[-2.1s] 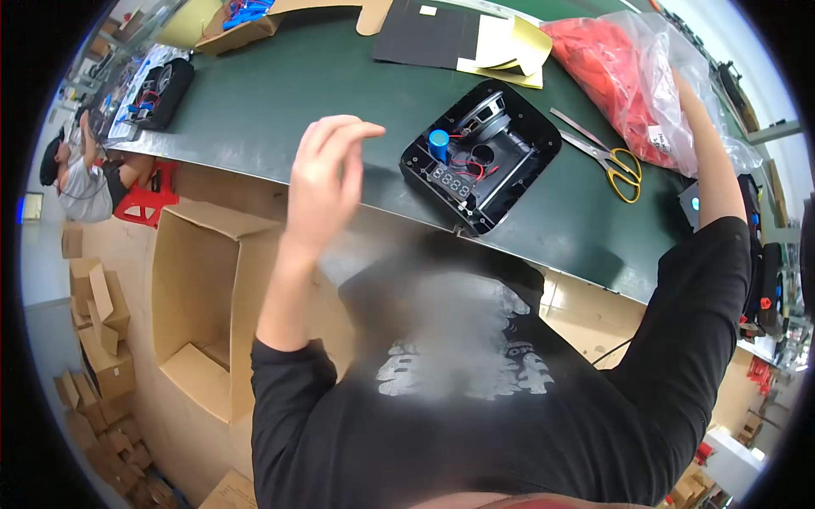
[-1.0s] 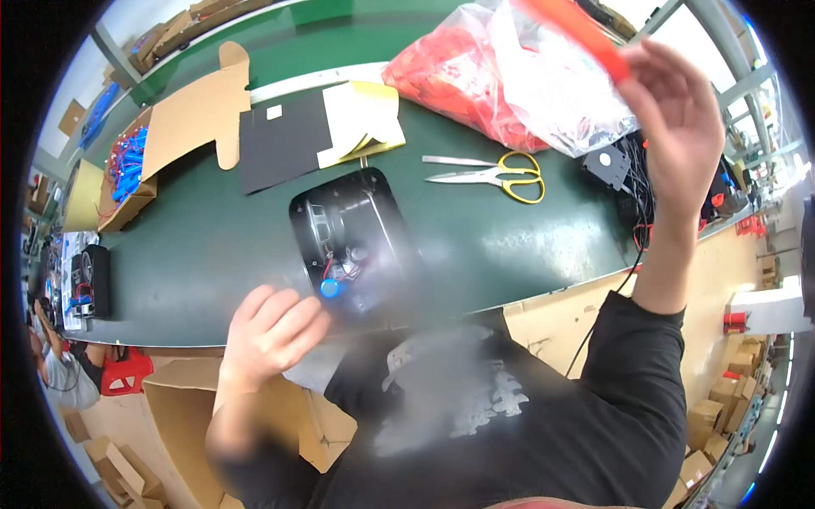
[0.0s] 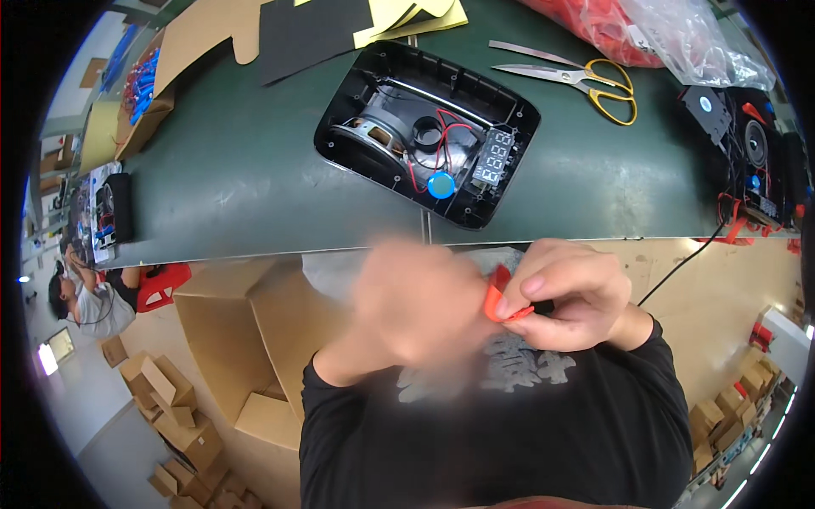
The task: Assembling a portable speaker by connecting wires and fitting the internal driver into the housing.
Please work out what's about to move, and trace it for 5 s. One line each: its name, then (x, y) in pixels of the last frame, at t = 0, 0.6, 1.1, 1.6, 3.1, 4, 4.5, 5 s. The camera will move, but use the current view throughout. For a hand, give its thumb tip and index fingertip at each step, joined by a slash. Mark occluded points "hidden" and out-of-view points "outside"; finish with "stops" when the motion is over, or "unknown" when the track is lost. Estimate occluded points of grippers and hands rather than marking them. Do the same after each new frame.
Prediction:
black speaker housing: (427, 134) (427, 134) (428, 139) (402, 181) (422, 185) (428, 179) (427, 178) (433, 180)
red strap loop: (500, 300) (498, 296) (456, 261) (512, 211) (541, 203) (544, 197) stops
metal tweezers: (535, 52) (535, 52) (535, 52) (535, 52) (535, 52) (535, 52) (528, 48) (678, 153)
round metal speaker driver: (376, 135) (376, 135) (379, 138) (373, 229) (404, 230) (411, 233) (415, 234) hidden
left hand: (498, 311)/(472, 284) (309, 130)/(320, 102) (395, 66)/(409, 37) (301, 159)/(308, 125) (405, 146)/(409, 81) (381, 138)/(386, 91) (371, 176)/(381, 129) (436, 204)/(463, 166)
right hand: (504, 322)/(509, 289) (496, 295)/(496, 281) (476, 263)/(478, 255) (528, 217)/(536, 216) (523, 193)/(529, 183) (613, 95)/(611, 83) (546, 55)/(541, 42) (638, 143)/(652, 123)

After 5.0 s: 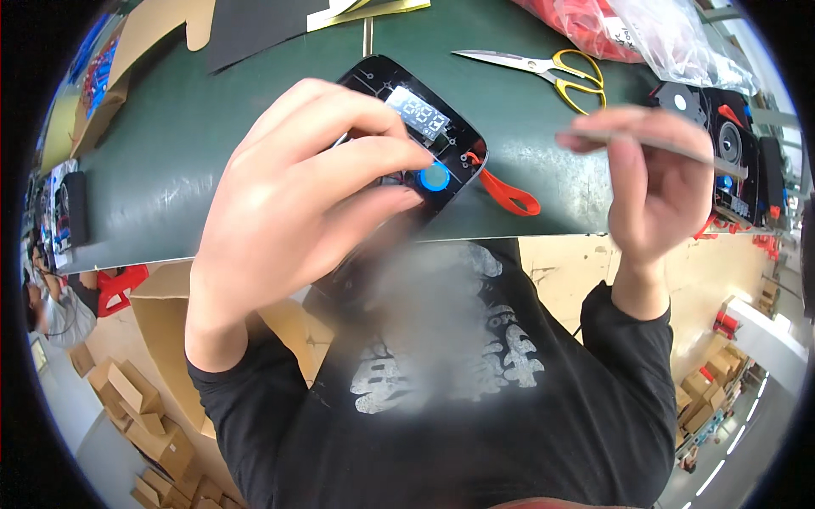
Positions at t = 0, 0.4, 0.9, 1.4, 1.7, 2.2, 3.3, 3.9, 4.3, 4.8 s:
black speaker housing: (378, 172) (381, 174) (378, 175) (379, 173) (379, 173) (377, 175) (383, 177) (385, 178) (386, 195) (389, 182)
red strap loop: (507, 195) (507, 195) (507, 195) (507, 195) (507, 195) (507, 195) (486, 160) (499, 163) (503, 163) (507, 165)
metal tweezers: (662, 148) (555, 180) (549, 170) (551, 170) (546, 168) (544, 156) (548, 162) (501, 241) (520, 240) (550, 204)
left hand: (382, 199)/(411, 155) (401, 207)/(425, 157) (390, 208)/(413, 159) (389, 207)/(411, 158) (390, 207)/(412, 159) (394, 208)/(416, 160) (424, 253)/(437, 117) (419, 180)/(437, 116) (446, 158)/(452, 144) (433, 161)/(457, 142)
right hand: (612, 135)/(630, 114) (505, 167)/(521, 151) (506, 163)/(523, 143) (506, 163)/(521, 147) (505, 161)/(518, 149) (506, 153)/(518, 145) (543, 161)/(547, 153) (484, 224)/(501, 230) (488, 221)/(510, 215) (500, 182)/(526, 163)

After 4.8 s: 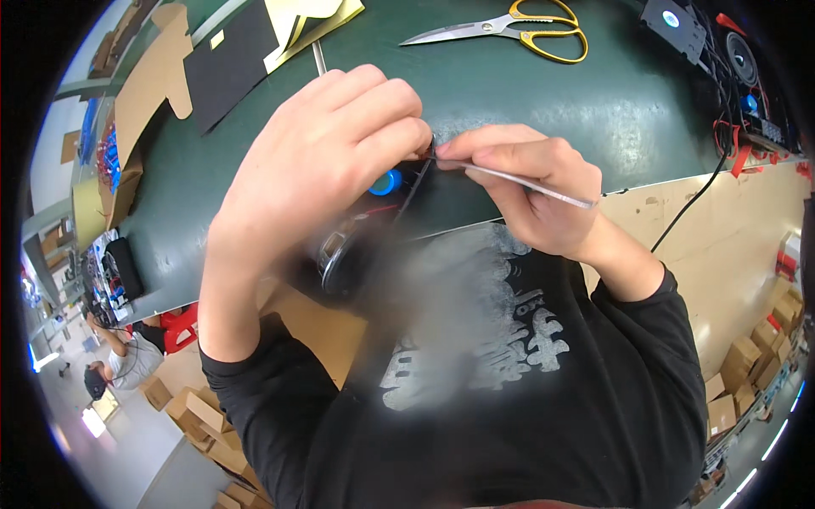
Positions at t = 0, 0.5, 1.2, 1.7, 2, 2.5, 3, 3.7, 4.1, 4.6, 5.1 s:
black speaker housing: (357, 197) (342, 193) (342, 195) (340, 196) (339, 192) (345, 195) (348, 200) stops
red strap loop: (468, 148) (475, 147) (428, 141) (474, 141) (474, 141) (462, 143) (457, 153) (462, 153) (463, 166) (467, 166) (461, 160)
metal tweezers: (516, 181) (469, 232) (495, 180) (592, 97) (482, 49) (480, 36) stops
left hand: (396, 164)/(409, 140) (400, 164)/(411, 146) (396, 144)/(400, 129) (392, 147)/(395, 133) (387, 142)/(376, 122) (360, 158)/(384, 134) (339, 173)/(392, 144) (354, 183)/(391, 153) (353, 184)/(392, 154) (356, 184)/(398, 150) (353, 184)/(398, 148)
right hand: (474, 165)/(474, 144) (457, 213)/(474, 219) (464, 174)/(467, 157) (529, 111)/(540, 76) (515, 69)/(504, 46) (500, 160)/(493, 130) (509, 177)/(491, 157) (482, 173)/(475, 144) (497, 172)/(482, 156) (493, 166)/(489, 156) (492, 165)/(499, 158)

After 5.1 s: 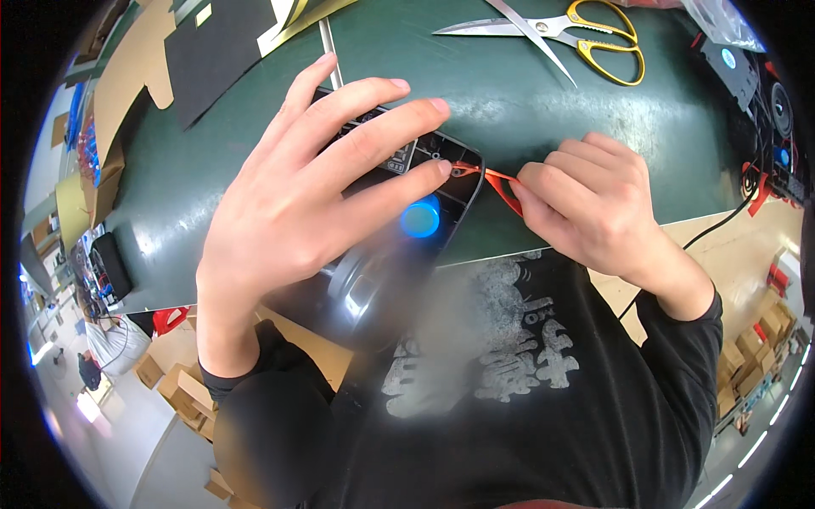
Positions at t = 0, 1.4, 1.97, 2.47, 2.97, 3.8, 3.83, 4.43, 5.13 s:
red strap loop: (499, 183) (528, 166) stops
metal tweezers: (531, 34) (500, 10) (579, 250) (556, 255) (538, 272) (588, 255) (583, 255) (571, 203) (589, 21)
left hand: (371, 203)/(431, 167) (372, 190)/(439, 159) (383, 198)/(430, 168) (390, 201)/(427, 168) (392, 203)/(426, 171) (378, 194)/(425, 167) (377, 193)/(426, 166) (392, 202)/(425, 169) (379, 196)/(429, 164)
right hand: (529, 188)/(542, 187) (524, 10)/(531, 5) (542, 242)/(574, 240) (513, 275)/(548, 234) (502, 225)/(547, 246) (555, 253)/(595, 228) (540, 247)/(577, 232) (521, 190)/(535, 190) (590, 8)/outside

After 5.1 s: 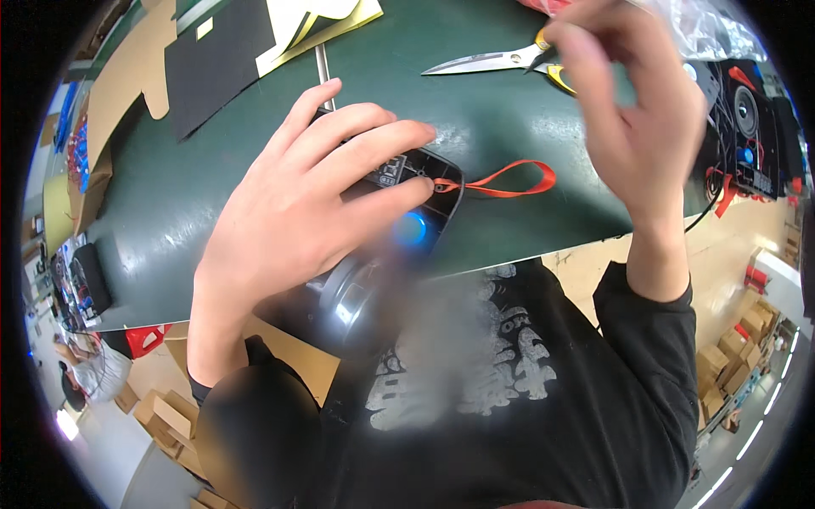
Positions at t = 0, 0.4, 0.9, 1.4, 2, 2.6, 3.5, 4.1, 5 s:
black speaker housing: (363, 244) (356, 238) (354, 239) (356, 243) (367, 240) (355, 246) (776, 159) (491, 223) (433, 228)
red strap loop: (507, 179) (489, 180) (493, 192) (496, 193) (479, 183) (620, 251) (743, 343) (589, 265) hidden
metal tweezers: (554, 51) (473, 46) stops
round metal speaker driver: (350, 295) (351, 287) (350, 287) (349, 293) (345, 283) (360, 299) (757, 173) (459, 287) (421, 295)
left hand: (363, 216)/(410, 185) (359, 207)/(413, 178) (357, 205)/(410, 182) (360, 207)/(411, 188) (359, 210)/(409, 162) (251, 322)/(214, 274) (385, 295)/(364, 249) (445, 331)/(445, 332) (401, 351)/(424, 339)
right hand: (554, 40)/(561, 19) (516, 185)/(538, 157) (524, 218)/(541, 204) (531, 218)/(542, 203) (513, 232)/(485, 218) (465, 244)/(476, 233) (764, 288)/(778, 307) (587, 305)/(583, 300) (549, 287)/(537, 278)

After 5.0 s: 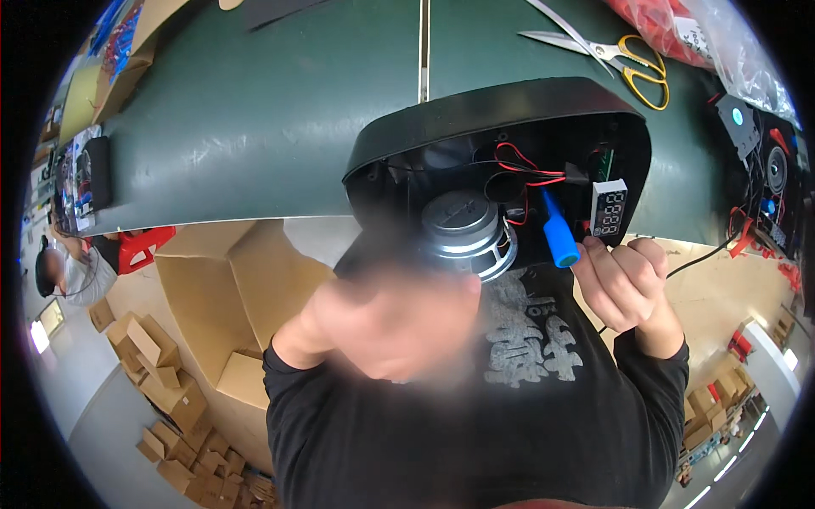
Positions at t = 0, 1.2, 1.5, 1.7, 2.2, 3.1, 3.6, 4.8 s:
black speaker housing: (497, 172) (482, 166) (482, 159) stops
round metal speaker driver: (467, 235) (457, 208) (459, 203) (456, 203) (448, 202) (452, 194) (442, 245) (446, 275)
small black foam pad: hidden hidden hidden hidden hidden (424, 45) (524, 164) (460, 268)
left hand: (433, 290)/(461, 281) (382, 248)/(349, 204) (350, 225)/(332, 201) (345, 220)/(329, 199) (433, 261)/(426, 245) (417, 201)/(417, 197) (402, 253)/(420, 276) (428, 293)/(449, 339)
right hand: (582, 266)/(578, 251) outside outside outside outside (469, 45)/(460, 33) (566, 158)/(568, 149) (504, 284)/(506, 267)

